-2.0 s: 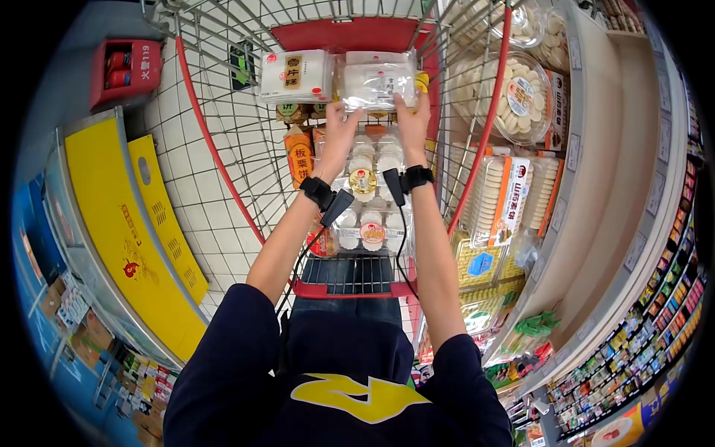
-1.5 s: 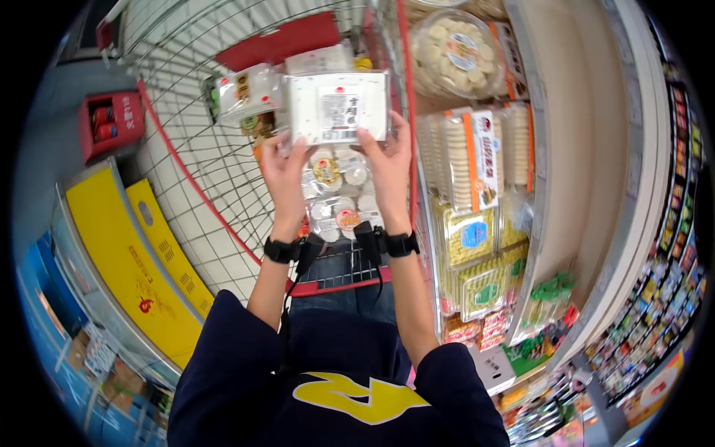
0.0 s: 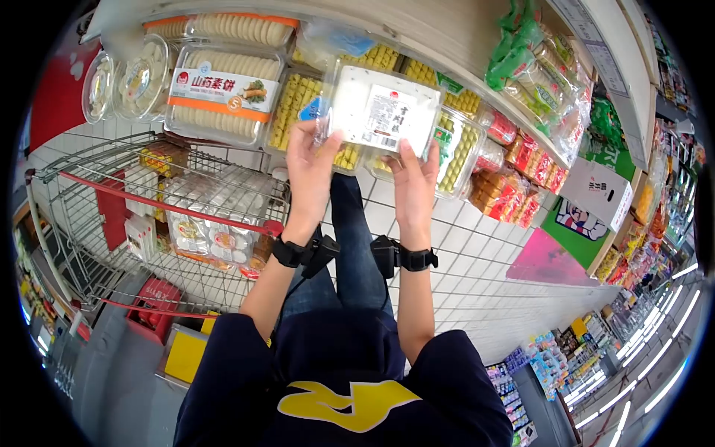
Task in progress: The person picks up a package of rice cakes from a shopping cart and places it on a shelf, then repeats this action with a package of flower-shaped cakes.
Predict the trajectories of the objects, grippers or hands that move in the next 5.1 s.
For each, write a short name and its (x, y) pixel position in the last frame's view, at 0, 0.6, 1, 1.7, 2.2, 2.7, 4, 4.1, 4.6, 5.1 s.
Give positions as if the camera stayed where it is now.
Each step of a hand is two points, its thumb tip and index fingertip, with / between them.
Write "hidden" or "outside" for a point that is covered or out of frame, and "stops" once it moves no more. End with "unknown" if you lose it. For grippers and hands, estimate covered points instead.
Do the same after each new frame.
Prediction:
clear pack of white sliced rice cakes: (383, 111) (379, 101) (375, 103) (379, 97) (426, 66) (441, 33) (454, 31) stops
left hand: (339, 130)/(326, 121) (337, 122)/(327, 114) (332, 120)/(322, 113) (338, 111)/(327, 103) (372, 73)/(374, 63) (415, 32)/(402, 22) (447, 74)/(428, 29) (444, 75)/(428, 30) (274, 132)/(280, 106) (144, 233)/(142, 216)
right hand: (409, 139)/(417, 126) (400, 129)/(410, 115) (392, 133)/(403, 118) (396, 126)/(409, 115) (448, 98)/(460, 89) (474, 59)/(485, 55) (457, 80)/(481, 47) (455, 81)/(479, 47) (465, 77)/(476, 42) (202, 112)/(194, 99)

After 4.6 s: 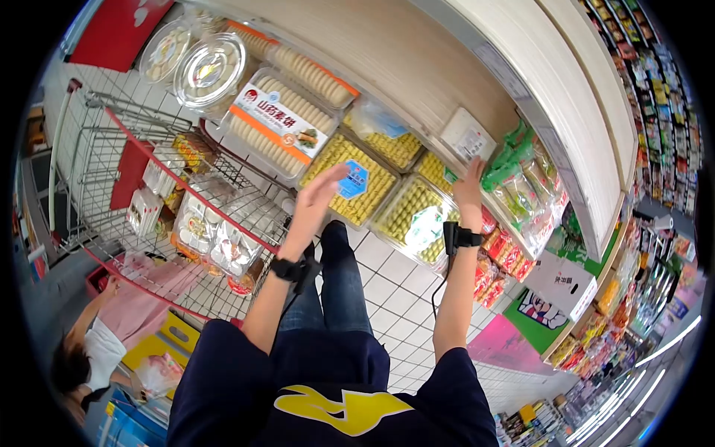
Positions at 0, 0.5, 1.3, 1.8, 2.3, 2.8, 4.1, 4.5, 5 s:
clear pack of white sliced rice cakes: (163, 171) (163, 171) (163, 171) (166, 169) (160, 177) (126, 183) (378, 133) (433, 148) (465, 148)
left hand: (336, 182)/(343, 165) (176, 211)/(179, 196) (143, 200)/(148, 197) (143, 192)/(152, 190) (140, 204)/(143, 198) (108, 220)/(109, 213) (326, 145)/(329, 126) (402, 152)/(401, 143) (445, 142)/(444, 135)
right hand: (467, 176)/(483, 151) (280, 141)/(275, 126) (152, 176)/(150, 160) (162, 164)/(166, 146) (155, 175)/(160, 162) (117, 183)/(122, 166) (409, 161)/(424, 149) (464, 182)/(472, 171) (485, 185)/(491, 175)

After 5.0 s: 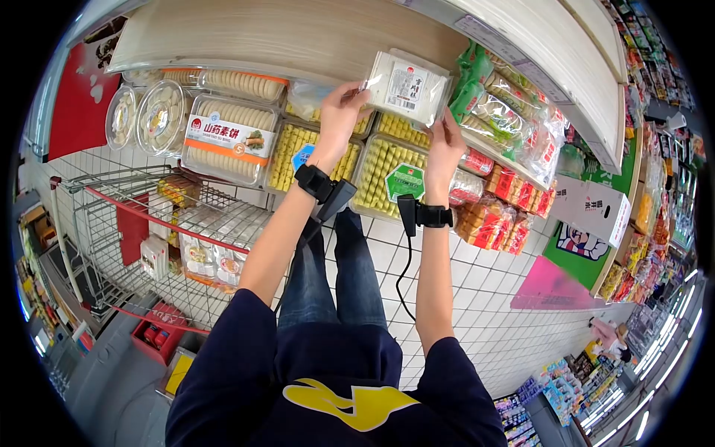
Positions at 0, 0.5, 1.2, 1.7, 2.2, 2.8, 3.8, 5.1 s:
clear pack of white sliced rice cakes: (407, 87) (415, 77) (416, 74) stops
left hand: (366, 89)/(367, 83) (381, 74)/(379, 68) (380, 77)/(378, 67) (380, 81)/(374, 66) (370, 83)/(360, 65) (229, 168)/(239, 164) (148, 265)/(152, 258) (157, 237)/(159, 237)
right hand: (440, 119)/(445, 106) (446, 111)/(451, 96) (424, 120)/(443, 97) (423, 121)/(441, 94) (411, 122)/(418, 94) (289, 158)/(280, 150) (151, 250)/(151, 253) (161, 209)/(163, 197)

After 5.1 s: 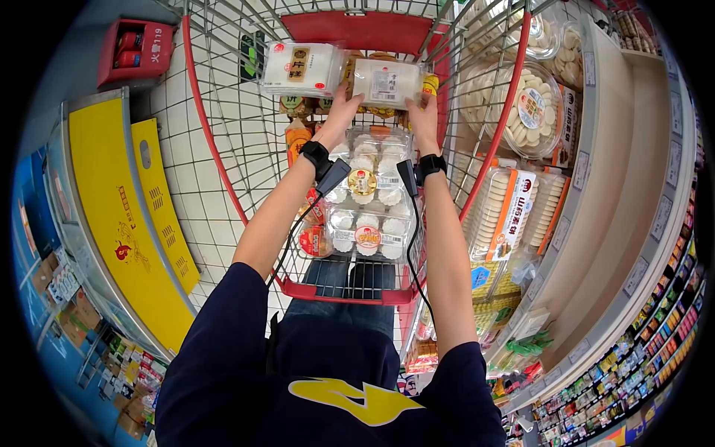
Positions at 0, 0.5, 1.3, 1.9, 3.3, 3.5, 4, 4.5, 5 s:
clear pack of white sliced rice cakes: (387, 84) (387, 91) (492, 189) (546, 306) (524, 336) (524, 334) (531, 327) (543, 321) (531, 325)
left hand: (362, 91)/(348, 80) (360, 100)/(351, 87) (442, 222)/(437, 178) (533, 322)/(547, 304) (528, 338)/(534, 328) (529, 336)/(535, 324) (537, 328)/(542, 318) (549, 321)/(554, 311) (538, 325)/(542, 316)
right hand: (408, 95)/(421, 91) (409, 106)/(419, 103) (517, 246)/(527, 234) (539, 335)/(542, 328) (519, 355)/(518, 347) (519, 354)/(518, 348) (527, 348)/(522, 338) (540, 345)/(536, 336) (526, 347)/(523, 339)

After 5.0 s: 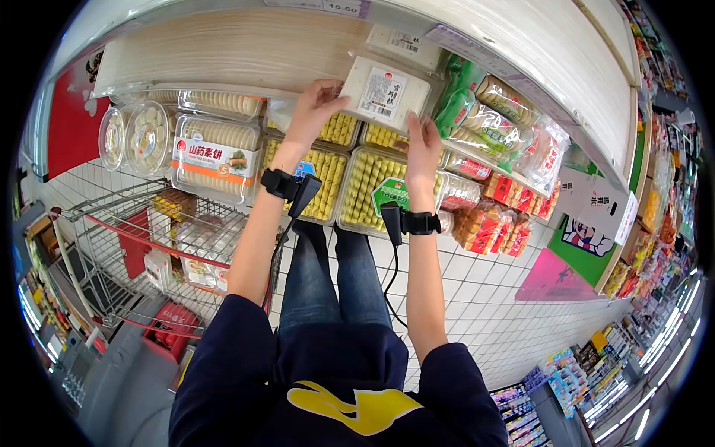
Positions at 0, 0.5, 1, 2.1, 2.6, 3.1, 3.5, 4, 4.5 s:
clear pack of white sliced rice cakes: (385, 93) (389, 87) (391, 87) (401, 84) stops
left hand: (346, 95)/(341, 81) (352, 90)/(350, 75) (351, 93)/(353, 76) (248, 186)/(247, 163) (172, 271)/(170, 256) (164, 303)/(161, 294) (149, 304)/(146, 295) (159, 261)/(162, 254) (160, 254)/(164, 251)
right hand: (416, 111)/(413, 111) (410, 123)/(425, 112) (395, 146)/(421, 122) (396, 163)/(410, 141) (206, 234)/(201, 224) (155, 278)/(152, 273) (134, 269)/(135, 257) (161, 231)/(163, 214) (162, 228)/(166, 216)

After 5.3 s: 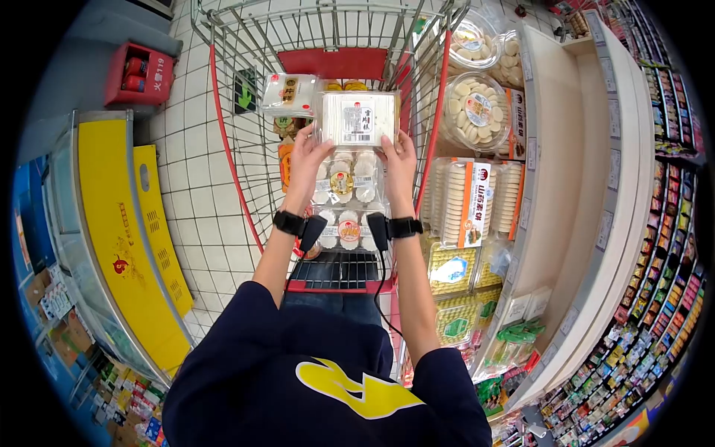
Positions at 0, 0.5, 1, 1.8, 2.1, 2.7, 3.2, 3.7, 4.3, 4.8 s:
clear pack of white sliced rice cakes: (357, 118) (471, 218) (546, 357) (533, 375) (523, 358) (521, 321) (522, 317) stops
left hand: (331, 141)/(320, 123) (409, 256)/(400, 198) (516, 379)/(534, 350) (526, 379)/(542, 362) (518, 355)/(530, 342) (521, 319)/(524, 305) (519, 314)/(526, 297) (515, 312)/(523, 298) (504, 317)/(513, 308) (494, 315)/(494, 313)
right hand: (386, 134)/(394, 126) (493, 254)/(494, 232) (534, 376)/(540, 364) (518, 391)/(520, 383) (511, 374)/(511, 368) (512, 336)/(513, 333) (506, 332)/(513, 334) (501, 330)/(513, 332) (501, 326)/(512, 329) (508, 331)/(510, 325)

